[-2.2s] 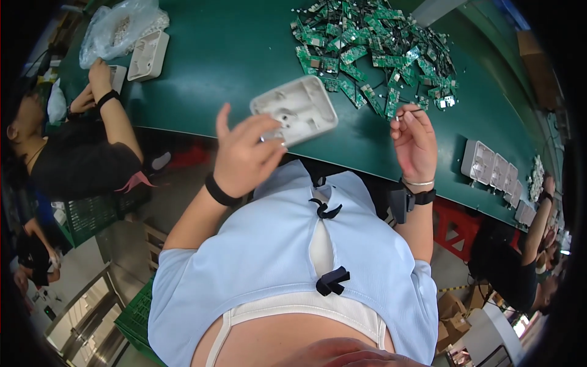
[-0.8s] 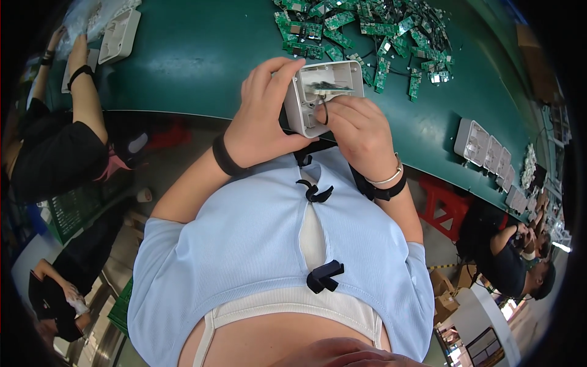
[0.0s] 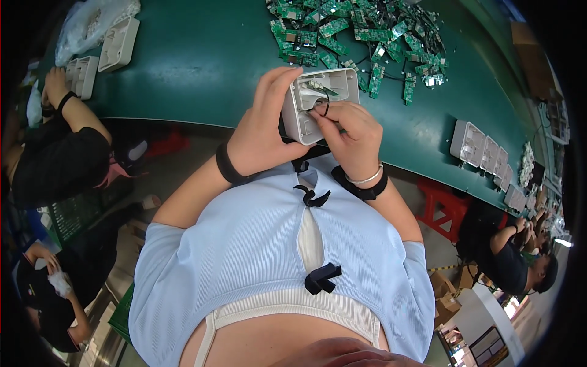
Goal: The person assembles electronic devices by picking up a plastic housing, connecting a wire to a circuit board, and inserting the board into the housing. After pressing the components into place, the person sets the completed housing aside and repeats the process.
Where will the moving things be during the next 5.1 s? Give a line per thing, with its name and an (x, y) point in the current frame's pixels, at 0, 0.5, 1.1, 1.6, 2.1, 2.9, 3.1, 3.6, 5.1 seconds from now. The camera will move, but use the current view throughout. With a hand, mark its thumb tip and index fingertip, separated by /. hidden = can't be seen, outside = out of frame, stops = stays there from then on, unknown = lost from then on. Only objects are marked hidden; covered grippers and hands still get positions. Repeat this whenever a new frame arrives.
white plastic housing: (320, 103) (319, 104) (317, 104) (311, 108) (306, 104) (311, 97) (307, 98) (305, 102) (447, 129)
white plastic housing: (119, 45) (119, 45) (119, 45) (119, 45) (119, 45) (119, 45) (119, 45) (119, 45) (301, 101)
green circuit board with wire: (322, 89) (322, 89) (320, 90) (314, 90) (326, 103) (311, 136) (308, 139) (303, 142) hidden
left hand: (307, 139)/(299, 68) (304, 139)/(298, 72) (298, 139)/(297, 74) (295, 140)/(296, 77) (291, 137)/(277, 72) (295, 136)/(272, 72) (295, 135)/(274, 69) (252, 119)/(250, 65) (258, 151)/(273, 131)
right hand: (318, 114)/(320, 107) (318, 120)/(321, 114) (317, 123)/(316, 114) (328, 96)/(330, 87) (332, 115)/(334, 95) (315, 141)/(316, 131) (314, 137)/(314, 124) (320, 142)/(306, 132) (412, 91)/(409, 77)

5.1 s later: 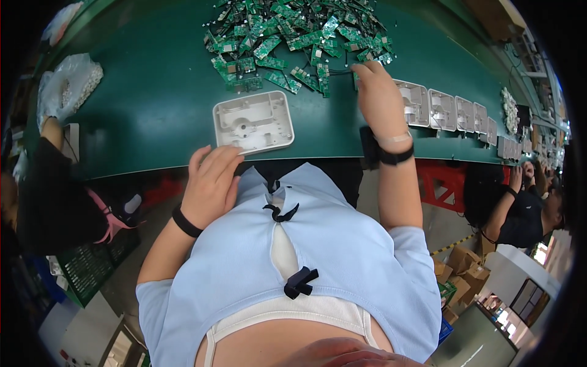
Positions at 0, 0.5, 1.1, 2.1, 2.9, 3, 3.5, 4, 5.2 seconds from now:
white plastic housing: (254, 124) (261, 127) (270, 128) (271, 127) (270, 134) (271, 134) (269, 133) (265, 129) (305, 131)
green circuit board with wire: (356, 81) (357, 85) (360, 96) (317, 108) (290, 110) (294, 115) (293, 115) (290, 137) (310, 171)
left hand: (232, 180)/(239, 158) (242, 180)/(247, 159) (259, 161)/(240, 102) (269, 161)/(246, 97) (275, 170)/(255, 106) (276, 170)/(256, 106) (268, 167)/(252, 106) (270, 166)/(246, 107) (263, 146)/(273, 100)
right hand: (362, 80)/(355, 68) (355, 68)/(356, 61) (316, 116)/(312, 109) (290, 137)/(287, 131) (285, 149)/(284, 142) (285, 143)/(284, 139) (319, 123)/(321, 110) (311, 138)/(300, 126) (319, 170)/(310, 165)

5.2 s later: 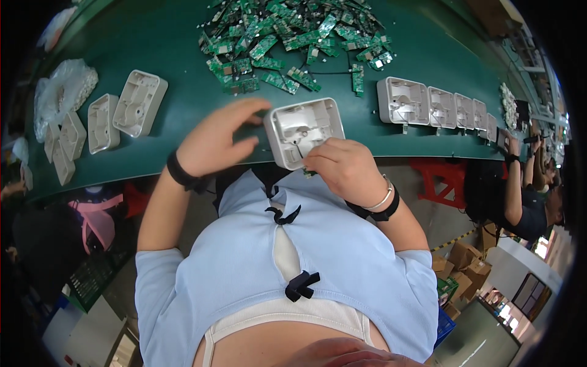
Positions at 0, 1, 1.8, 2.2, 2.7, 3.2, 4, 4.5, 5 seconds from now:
white plastic housing: (305, 132) (358, 105) (354, 101) stops
white plastic housing: (140, 104) (140, 104) (140, 104) (147, 94) (210, 129) (214, 131) (225, 133) stops
green circuit board with wire: (310, 172) (357, 137) hidden hidden (354, 134) stops
green circuit board with wire: hidden (332, 31) (310, 63) (322, 60) (289, 68) (280, 88) (255, 115) (255, 109) (248, 112)
left hand: (261, 147)/(271, 100) (329, 37)/(319, 42) (190, 104)/(158, 71) (156, 120)/(123, 92) (218, 159)/(181, 120) (225, 168)/(170, 131) (244, 168)/(186, 135) (247, 172)/(190, 139) (244, 171)/(192, 139)
right hand: (319, 171)/(309, 166) (366, 137)/(358, 130) (322, 59)/(308, 54) (318, 67)/(313, 58) (272, 84)/(267, 75) (246, 118)/(242, 113) (233, 149)/(232, 147) (238, 145)/(238, 142) (233, 154)/(231, 147)

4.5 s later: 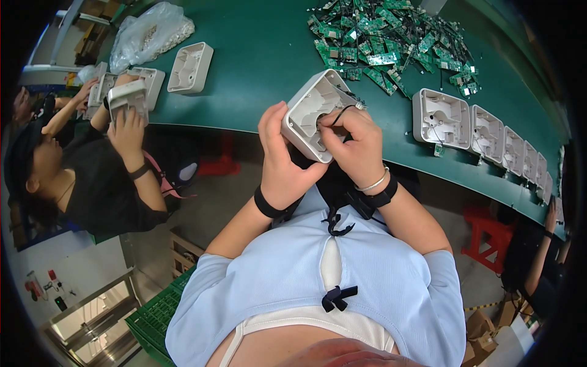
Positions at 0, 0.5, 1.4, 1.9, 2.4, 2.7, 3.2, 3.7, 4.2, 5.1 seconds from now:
white plastic housing: (319, 114) (317, 115) (311, 115) (308, 114) (312, 119) (319, 120) (317, 117) (337, 121) (380, 117) (445, 121)
white plastic housing: (190, 68) (190, 68) (190, 68) (190, 68) (190, 68) (190, 68) (190, 68) (190, 68) (190, 68) (224, 66)
green circuit board with wire: (352, 98) (346, 99) (345, 114) (341, 132) (341, 146) (335, 151) (336, 151) (337, 163) (366, 150) (444, 150)
left hand: (327, 158)/(283, 104) (323, 157)/(284, 105) (312, 155)/(274, 100) (308, 154)/(275, 100) (306, 158)/(274, 104) (313, 162)/(285, 101) (315, 159)/(279, 100) (321, 161)/(304, 94) (341, 148)/(347, 98) (235, 93)/(222, 81)
right hand: (326, 128)/(327, 125) (319, 135)/(319, 128) (352, 117)/(356, 104) (342, 141)/(344, 127) (343, 159)/(339, 142) (338, 164)/(330, 148) (340, 158)/(334, 149) (347, 166)/(340, 154) (377, 156)/(376, 144) (451, 150)/(450, 141)

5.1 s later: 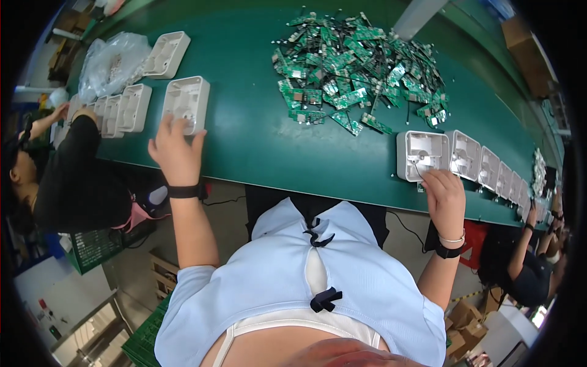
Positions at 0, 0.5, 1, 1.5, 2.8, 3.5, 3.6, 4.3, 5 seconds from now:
white plastic housing: (185, 105) (243, 133) (264, 143) (283, 147) (281, 149) (285, 147) (284, 147) (345, 172) (372, 158)
green circuit board with wire: hidden hidden (365, 125) (353, 124) (304, 154) (299, 185) (297, 186) (339, 211) (360, 192)
left hand: (199, 134)/(184, 122) (247, 175)/(241, 165) (264, 182)/(242, 150) (284, 188)/(246, 137) (279, 187)/(244, 133) (279, 188)/(245, 135) (280, 188)/(245, 136) (310, 204)/(304, 148) (324, 167)/(334, 139)
right hand: (428, 184)/(427, 175) (337, 129)/(337, 111) (365, 132)/(361, 126) (310, 148)/(309, 141) (313, 161)/(308, 153) (299, 182)/(296, 172) (299, 180)/(295, 171) (344, 209)/(344, 205) (361, 191)/(366, 189)

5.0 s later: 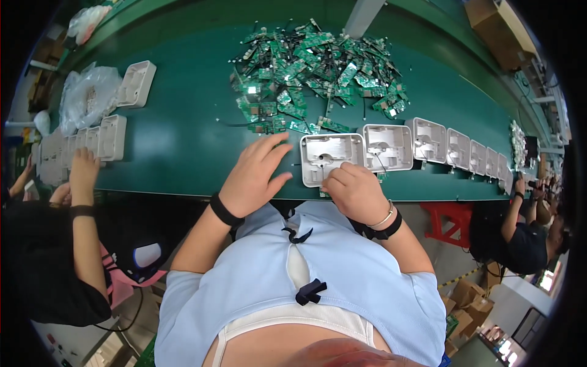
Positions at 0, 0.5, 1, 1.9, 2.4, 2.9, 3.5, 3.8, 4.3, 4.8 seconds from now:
white plastic housing: (459, 149) (459, 149) (459, 149) (459, 149) (467, 157) (470, 156) (433, 162) stops
white plastic housing: (428, 141) (428, 141) (428, 141) (435, 149) (444, 153) (450, 153) (398, 164) stops
white plastic housing: (387, 148) (387, 148) (389, 143) (389, 148) (411, 154) (421, 155) (417, 156) stops
white plastic housing: (332, 159) (335, 160) (337, 158) (348, 156) (360, 161) (365, 161) (328, 167) stops
green circuit board with wire: (382, 178) (382, 178) (382, 178) (382, 178) (405, 181) (415, 180) hidden hidden hidden hidden
green circuit board with wire: (324, 192) (330, 194) (340, 188) (340, 187) (362, 191) (376, 189) hidden hidden hidden hidden
green circuit board with wire: hidden hidden hidden hidden (264, 134) (264, 134) (264, 134) (270, 130) (282, 113) (305, 115)
left hand: (285, 173)/(290, 146) (302, 140)/(316, 134) (287, 132)/(296, 119) (309, 180)/(312, 155) (335, 189)/(336, 163) (339, 186)/(348, 160) (218, 124)/(221, 118) (222, 130)/(224, 127) (264, 160)/(263, 155) (250, 158)/(246, 147)
right hand: (326, 191)/(331, 189) (331, 193)/(332, 190) (380, 162)/(389, 149) (414, 156)/(422, 161) (429, 161)/(435, 165) (438, 159)/(446, 161) (371, 138)/(374, 127) (306, 157)/(302, 147) (272, 139)/(261, 142) (271, 136)/(261, 134)

